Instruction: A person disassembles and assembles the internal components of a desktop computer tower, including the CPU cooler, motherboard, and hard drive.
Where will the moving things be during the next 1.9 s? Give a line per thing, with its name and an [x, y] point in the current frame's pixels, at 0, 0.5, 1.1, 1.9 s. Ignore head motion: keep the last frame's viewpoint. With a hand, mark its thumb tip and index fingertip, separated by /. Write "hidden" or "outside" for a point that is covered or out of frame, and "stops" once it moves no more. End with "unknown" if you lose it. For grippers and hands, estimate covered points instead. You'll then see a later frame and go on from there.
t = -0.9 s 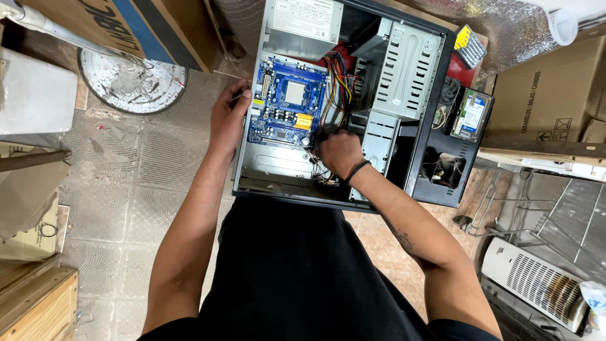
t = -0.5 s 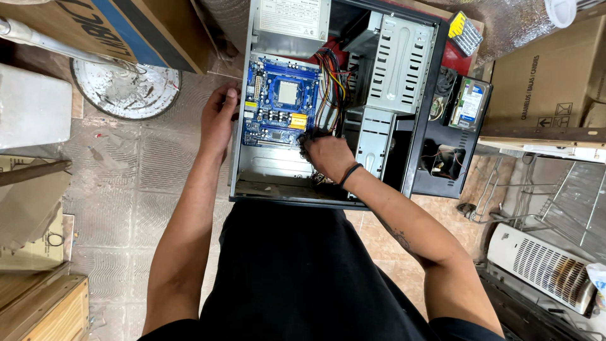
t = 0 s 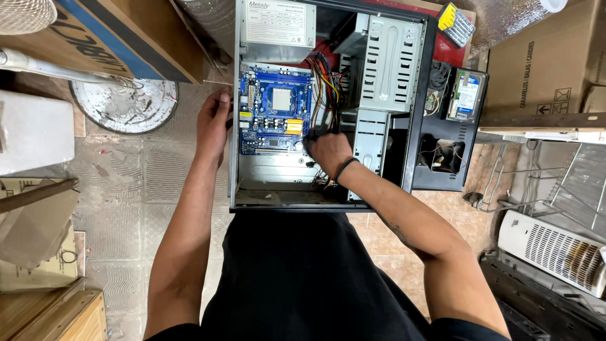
bundle of multicolored power cables: [324, 104] [323, 92] [320, 83] [320, 83]
left hand: [226, 95]/[229, 89] [225, 89]/[232, 91] [226, 94]/[231, 96] [225, 99]/[234, 106]
right hand: [324, 153]/[322, 149] [308, 138]/[316, 140] [298, 107]/[311, 97] [302, 105]/[307, 101]

